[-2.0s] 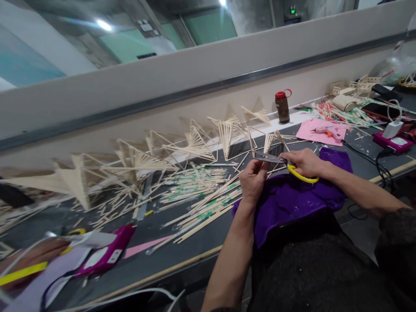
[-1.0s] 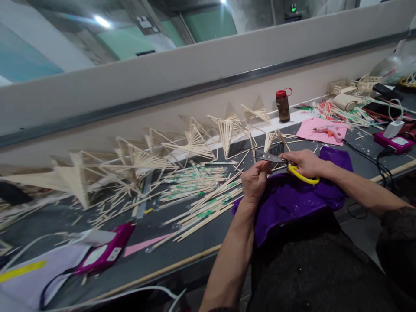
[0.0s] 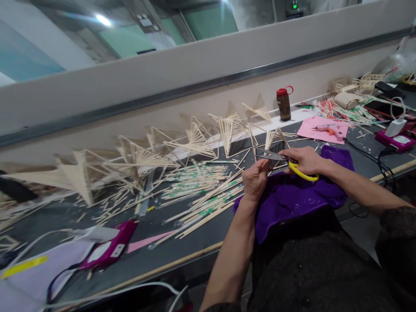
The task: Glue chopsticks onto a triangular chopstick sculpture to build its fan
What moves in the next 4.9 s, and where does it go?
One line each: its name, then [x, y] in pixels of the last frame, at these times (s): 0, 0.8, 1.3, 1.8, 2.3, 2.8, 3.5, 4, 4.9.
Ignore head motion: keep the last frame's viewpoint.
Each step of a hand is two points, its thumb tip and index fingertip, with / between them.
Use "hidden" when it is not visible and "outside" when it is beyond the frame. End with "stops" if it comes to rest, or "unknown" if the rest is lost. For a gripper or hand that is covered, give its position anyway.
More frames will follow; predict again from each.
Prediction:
left hand: [268, 161]/[272, 163] [271, 162]/[275, 165] [271, 161]/[269, 165] [270, 163]/[271, 168] [271, 164]/[273, 172] [271, 162]/[269, 166] [271, 164]/[274, 172] [272, 164]/[276, 169] [270, 164]/[274, 173]

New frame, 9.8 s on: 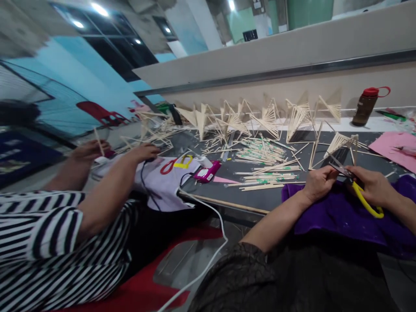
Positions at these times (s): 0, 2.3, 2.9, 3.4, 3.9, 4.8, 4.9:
left hand: [337, 173]/[339, 174] [342, 185]/[343, 175] [342, 180]/[341, 171] [340, 179]/[341, 172] stops

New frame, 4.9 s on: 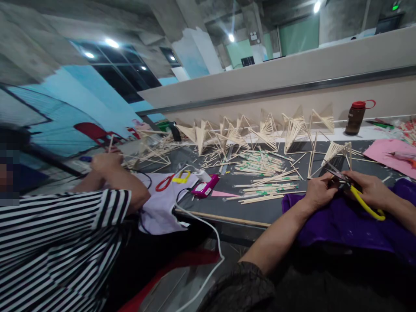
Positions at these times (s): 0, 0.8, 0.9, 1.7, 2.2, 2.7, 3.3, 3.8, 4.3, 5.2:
yellow-handled scissors: [348, 184] [348, 183] [347, 183] [346, 183] [346, 182] [348, 183] [349, 184] [348, 184] [349, 185] [371, 156]
single wooden chopstick: hidden hidden hidden hidden hidden hidden [326, 179] [327, 182] [325, 181] [323, 168]
left hand: [337, 185]/[340, 178] [337, 184]/[340, 178] [337, 184]/[340, 178] [334, 185]/[338, 179] [335, 180]/[337, 177] [334, 176]/[334, 178] [332, 176]/[332, 185] [336, 178]/[333, 193] [334, 178]/[331, 191] [325, 170]/[326, 164]
right hand: [346, 190]/[339, 178] [346, 189]/[339, 178] [346, 189]/[339, 178] [345, 189]/[338, 177] [345, 190]/[338, 176] [342, 193]/[337, 173] [342, 196]/[336, 174] [341, 198]/[336, 174] [346, 192]/[337, 175] [364, 162]/[372, 149]

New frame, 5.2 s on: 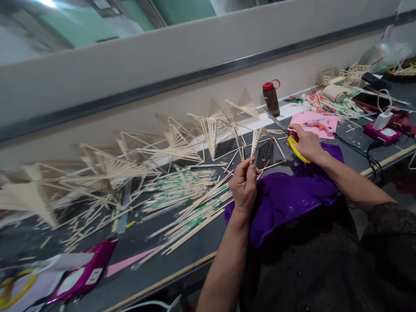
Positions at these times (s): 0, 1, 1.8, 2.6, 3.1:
yellow-handled scissors: [289, 134] [297, 142] [292, 143] stops
single wooden chopstick: [250, 165] [260, 167] [268, 185] [265, 188] [263, 190]
brown water bottle with red lid: [271, 100] [271, 100] [271, 100] [267, 101] [278, 95]
left hand: [252, 166]/[253, 159] [261, 169]/[263, 162] [284, 183]/[287, 181] unknown
right hand: [287, 141]/[290, 128] [301, 145]/[302, 139] [278, 98]/[280, 96] [262, 95]/[265, 87] [273, 89]/[278, 80]

